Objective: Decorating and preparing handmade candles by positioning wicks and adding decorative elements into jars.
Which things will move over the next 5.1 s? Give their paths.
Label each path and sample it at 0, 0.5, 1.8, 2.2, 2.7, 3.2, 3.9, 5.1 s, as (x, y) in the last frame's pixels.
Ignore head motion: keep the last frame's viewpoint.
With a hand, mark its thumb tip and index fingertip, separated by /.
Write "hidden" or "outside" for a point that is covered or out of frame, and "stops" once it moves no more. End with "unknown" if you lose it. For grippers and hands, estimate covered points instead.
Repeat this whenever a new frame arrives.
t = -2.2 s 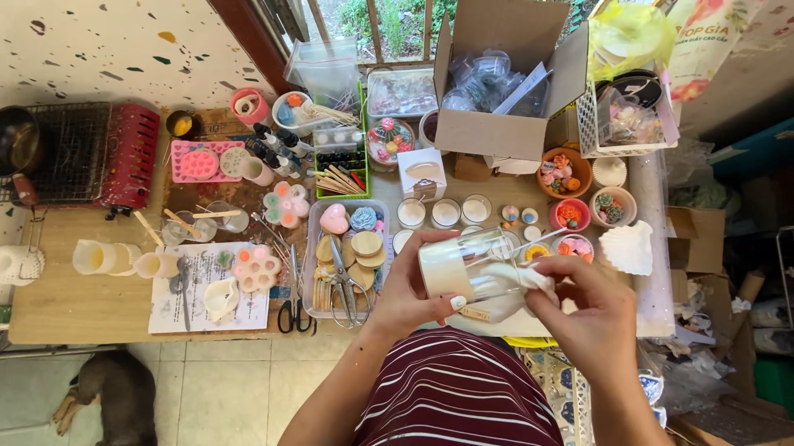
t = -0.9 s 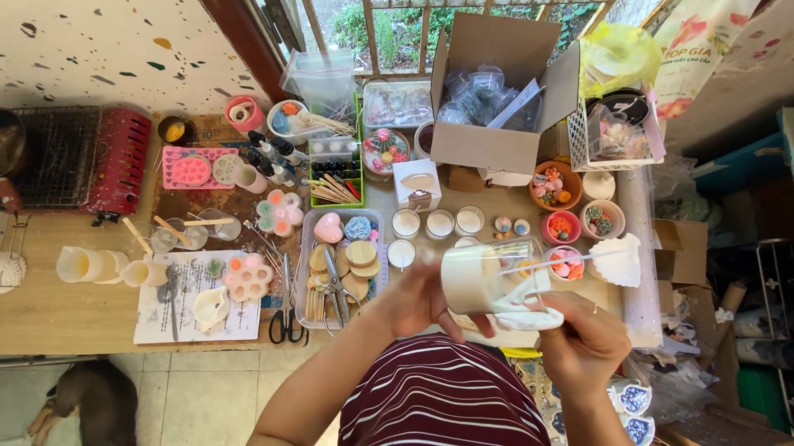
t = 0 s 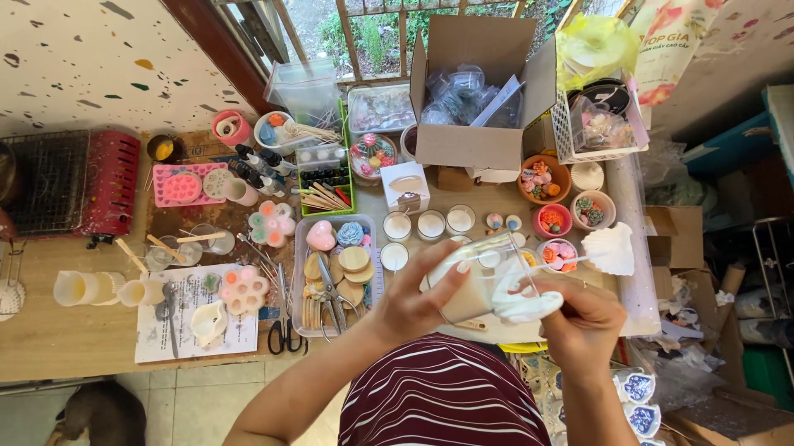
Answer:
glass jar candle with white wax: (478, 280) (449, 257) (479, 277) (472, 271) (443, 258) (426, 315) (426, 255) hidden
glass jar candle with white wax: (393, 256) (393, 256) (393, 256) (393, 256) (393, 256) (393, 256) (393, 256) (451, 230)
crumpled white tissue: (525, 299) (553, 271) (550, 305) (524, 293) (533, 299) (453, 297) hidden (525, 251)
left hand: (467, 299)/(462, 264) (455, 302)/(430, 231) (462, 324)/(469, 226) (468, 303)/(467, 230) (425, 258)/(440, 236) (409, 295)/(431, 308) (400, 279)/(382, 241) (406, 214)/(452, 208)
right hand: (538, 290)/(530, 283) (560, 286)/(568, 276) (531, 296)/(538, 290) (516, 294)/(509, 284) (532, 283)/(532, 299) (437, 323)/(440, 294) (420, 272)/(426, 255) (531, 267)/(527, 231)

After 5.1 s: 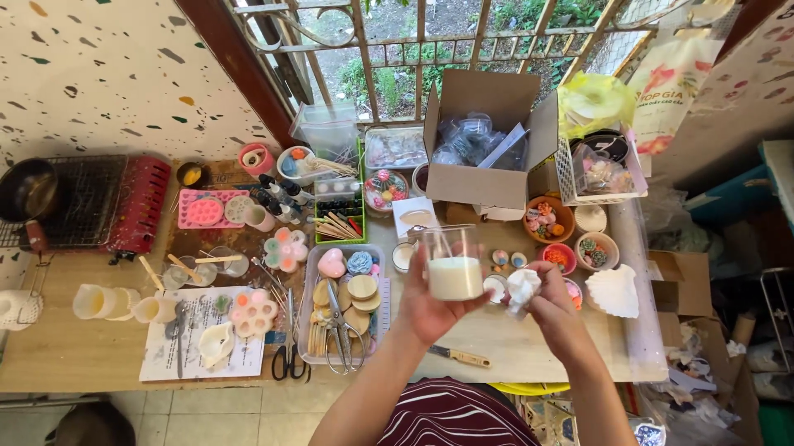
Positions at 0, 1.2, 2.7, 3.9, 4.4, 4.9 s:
glass jar candle with white wax: (453, 264) (485, 295) (502, 290) (485, 330) (483, 337) (478, 331)
crumpled white tissue: (522, 287) (539, 330) (530, 330) (616, 287) (551, 295) (518, 327)
left hand: (412, 247)/(455, 243) (464, 295)/(477, 264) (490, 325)/(489, 258) (467, 304)/(515, 328) (459, 307)/(515, 300) (476, 318)/(497, 296)
right hand: (528, 303)/(525, 269) (559, 340)/(583, 333) (527, 327)/(583, 349) (603, 302)/(619, 320) (559, 297)/(579, 280) (541, 344)/(522, 303)

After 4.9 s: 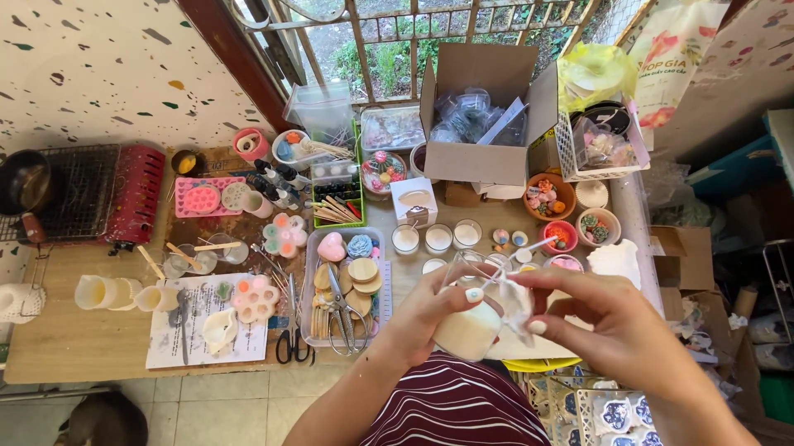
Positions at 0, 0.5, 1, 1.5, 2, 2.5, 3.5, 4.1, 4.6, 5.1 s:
glass jar candle with white wax: (474, 310) (481, 324) (465, 320) (475, 314) (455, 277) (445, 265) (437, 254) (434, 254) (429, 253) (435, 255)
crumpled white tissue: (515, 305) (519, 298) (535, 286) (515, 293) (487, 263) (466, 273) (474, 252) (458, 282) (505, 277) (470, 252)
left hand: (471, 296)/(493, 275) (481, 297)/(503, 292) (458, 289)/(493, 299) (474, 289)/(494, 285) (434, 251)/(467, 250) (423, 245)/(450, 244) (423, 235)/(446, 216) (412, 231)/(438, 219) (403, 236)/(442, 210) (435, 248)/(433, 212)
right hand: (538, 321)/(518, 281) (512, 298)/(511, 297) (531, 291)/(526, 279) (515, 292)/(510, 280) (497, 278)/(497, 259) (477, 277)/(462, 269) (477, 256)/(477, 244) (471, 280)/(463, 274) (516, 285)/(520, 268) (486, 248)/(485, 240)

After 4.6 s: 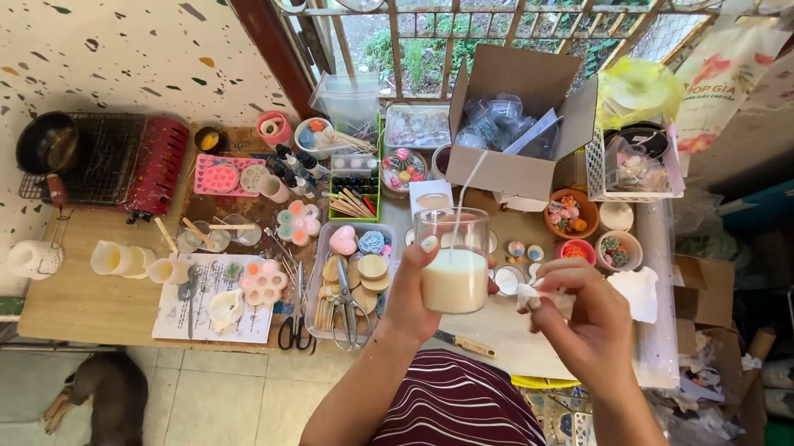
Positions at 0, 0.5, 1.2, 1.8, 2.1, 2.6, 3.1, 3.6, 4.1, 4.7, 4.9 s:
glass jar candle with white wax: (453, 261) (459, 265) (468, 248) (479, 268) (477, 252) (461, 255) (448, 256) (444, 243) (417, 223) (410, 285) (413, 279)
crumpled white tissue: (527, 296) (498, 268) (541, 343) (528, 244) (453, 361) (509, 279) (500, 285) (524, 318) (542, 300) (541, 322) (538, 331)
left hand: (429, 241)/(470, 219) (461, 258)/(461, 219) (421, 236)/(460, 211) (441, 245)/(486, 232) (438, 232)/(475, 214) (460, 252)/(464, 221) (461, 254)/(442, 226) (452, 260)/(436, 200) (445, 250)/(409, 200) (416, 303)/(405, 270) (420, 295)/(409, 264)
right hand: (539, 305)/(545, 289) (515, 265)/(517, 258) (536, 357)/(533, 345) (543, 249)/(541, 231) (477, 370)/(471, 360) (510, 287)/(513, 276) (507, 291)/(504, 284) (533, 324)/(523, 312) (545, 306)/(533, 283) (548, 327)/(543, 312) (552, 334)/(548, 326)

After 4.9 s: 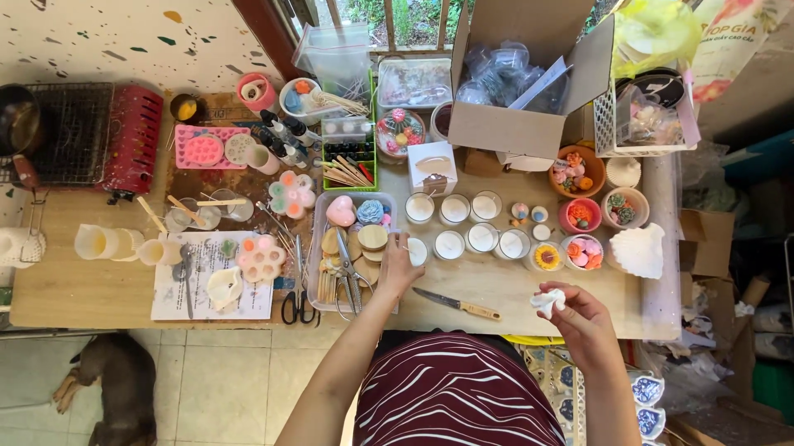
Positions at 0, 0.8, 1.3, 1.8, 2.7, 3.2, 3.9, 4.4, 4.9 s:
glass jar candle with white wax: (512, 244) (511, 253) (534, 280) (523, 280) (503, 246) (508, 261) (513, 260) (510, 242) (509, 238)
crumpled white tissue: (547, 301) hidden hidden (615, 304) hidden hidden hidden hidden hidden
left hand: (421, 267)/(408, 235) (405, 255)/(393, 228) (503, 270)/(532, 276) (496, 295)/(514, 255) (339, 277)/(344, 277) (344, 278)/(357, 289) (373, 278)/(364, 264) (350, 275)/(352, 281) (354, 266)/(368, 267)
right hand: (561, 304)/(557, 296) (516, 268)/(517, 264) (567, 303)/(562, 301) (616, 314)/(629, 287) (496, 261)/(498, 260) (522, 267)/(528, 268) (509, 275)/(512, 274) (502, 258)/(505, 255) (558, 282)/(588, 265)

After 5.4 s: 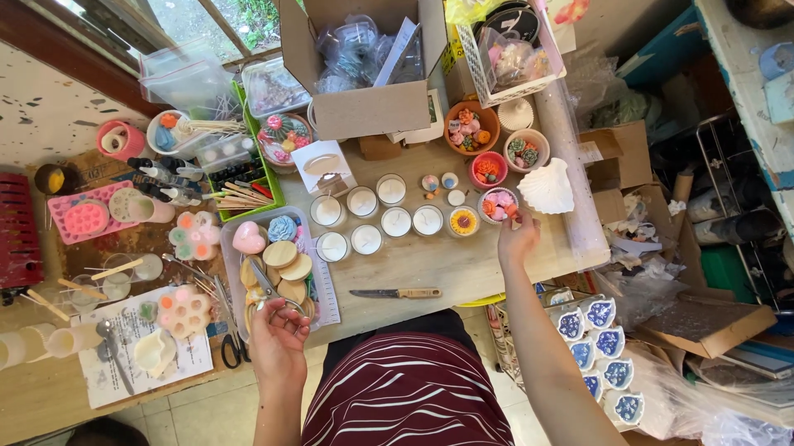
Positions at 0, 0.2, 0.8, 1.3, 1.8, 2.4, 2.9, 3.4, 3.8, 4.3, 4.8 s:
left hand: (264, 307)/(280, 304) (265, 310)/(281, 307) (287, 290)/(303, 288) (291, 284)/(308, 284) (271, 291)/(286, 290) (265, 294)/(279, 293) (253, 300)/(268, 297) (255, 299)/(270, 297) (258, 298)/(271, 296) (255, 300)/(269, 297) (266, 291)/(281, 290)
right hand: (508, 218)/(517, 210) (512, 215)/(517, 214) (557, 409)/(546, 380) (683, 371)/(716, 362) (522, 220)/(521, 220) (504, 216)/(513, 216) (488, 183)/(495, 180) (494, 171)/(497, 170) (500, 166)/(497, 161) (491, 164)/(493, 165) (530, 181)/(525, 178)

